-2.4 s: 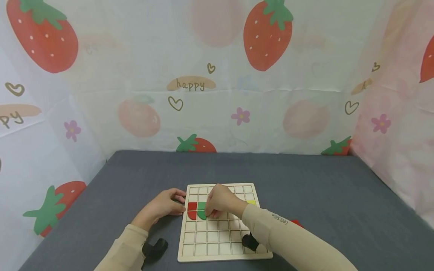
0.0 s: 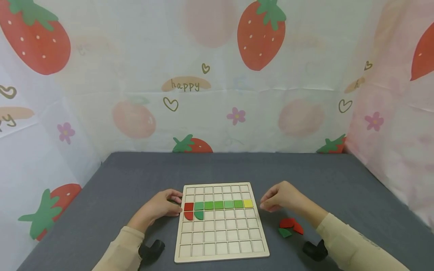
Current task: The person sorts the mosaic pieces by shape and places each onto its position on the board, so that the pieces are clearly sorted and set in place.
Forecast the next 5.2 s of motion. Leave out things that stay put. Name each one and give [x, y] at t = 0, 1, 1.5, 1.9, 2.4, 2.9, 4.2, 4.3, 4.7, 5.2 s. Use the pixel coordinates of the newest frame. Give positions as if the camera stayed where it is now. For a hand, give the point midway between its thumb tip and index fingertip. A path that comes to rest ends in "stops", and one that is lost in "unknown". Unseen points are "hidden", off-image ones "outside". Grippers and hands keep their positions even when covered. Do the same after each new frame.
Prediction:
red quarter-circle piece: [289, 222] [289, 222] [289, 224] [293, 226] [294, 227] [280, 222] [238, 213] [236, 213] [224, 213] [216, 213]
right hand: [255, 201] [275, 207] [281, 214] [285, 218] [287, 219] [274, 213] [236, 206] [233, 206] [223, 205] [215, 206]

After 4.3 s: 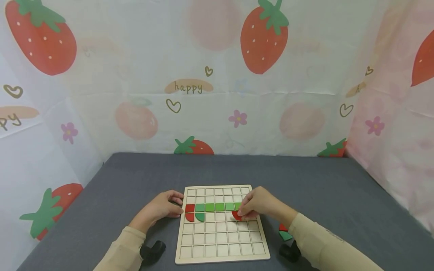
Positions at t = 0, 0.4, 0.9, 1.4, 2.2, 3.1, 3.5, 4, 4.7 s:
red quarter-circle piece: [237, 215] [225, 215] [217, 215] [211, 216] stops
right hand: [234, 208] [224, 207] [216, 207] [211, 207] [212, 209] [240, 202] [254, 202] [267, 205] [277, 212]

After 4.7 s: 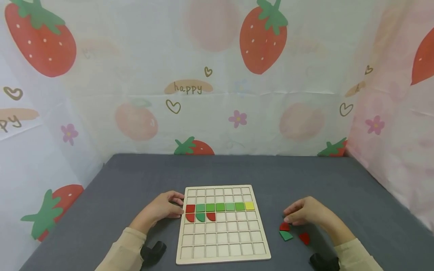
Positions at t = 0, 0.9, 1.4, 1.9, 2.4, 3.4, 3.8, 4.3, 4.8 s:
red quarter-circle piece: [284, 227] [281, 227] [277, 228] [275, 229] [273, 229] [258, 216] [242, 211] [228, 212] [223, 215]
right hand: [277, 211] [277, 220] [273, 223] [272, 224] [270, 224] [253, 208] [239, 203] [226, 203] [221, 205]

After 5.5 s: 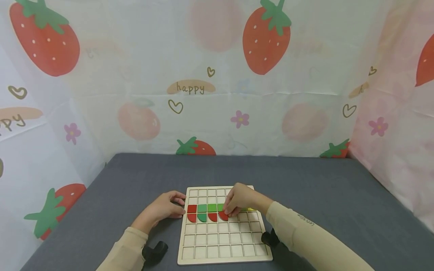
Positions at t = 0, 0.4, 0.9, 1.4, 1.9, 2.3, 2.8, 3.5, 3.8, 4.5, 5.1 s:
green quarter-circle piece: [286, 240] [286, 240] [286, 240] [286, 240] [286, 240] [286, 240] [286, 242] [285, 243] [285, 244] [283, 242] [271, 239]
right hand: [221, 207] [221, 207] [223, 208] [236, 203] [256, 209] [267, 217] [274, 228] [277, 235] [278, 236] [272, 234] [262, 230]

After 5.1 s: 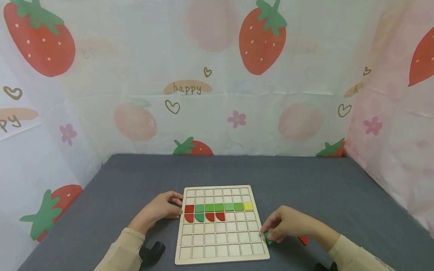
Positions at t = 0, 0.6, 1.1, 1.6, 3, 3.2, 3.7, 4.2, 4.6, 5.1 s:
green quarter-circle piece: [268, 238] [257, 231] [243, 221] [234, 216] [230, 216] stops
right hand: [258, 229] [250, 221] [239, 213] [231, 208] [230, 209] [235, 207] [251, 207] [267, 210] [278, 214] [289, 220]

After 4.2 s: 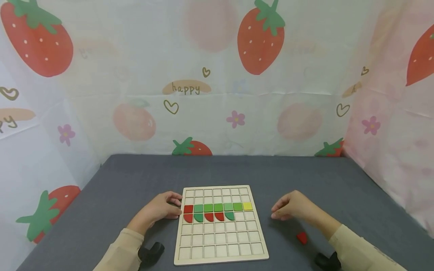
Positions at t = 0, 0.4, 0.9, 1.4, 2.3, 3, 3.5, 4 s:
red quarter-circle piece: [302, 238] [302, 238] [302, 238] [303, 241] [300, 245] [289, 240] [256, 219] [243, 215]
right hand: [266, 210] [277, 214] [287, 220] [293, 229] [294, 236] [284, 230] [252, 211] [239, 207]

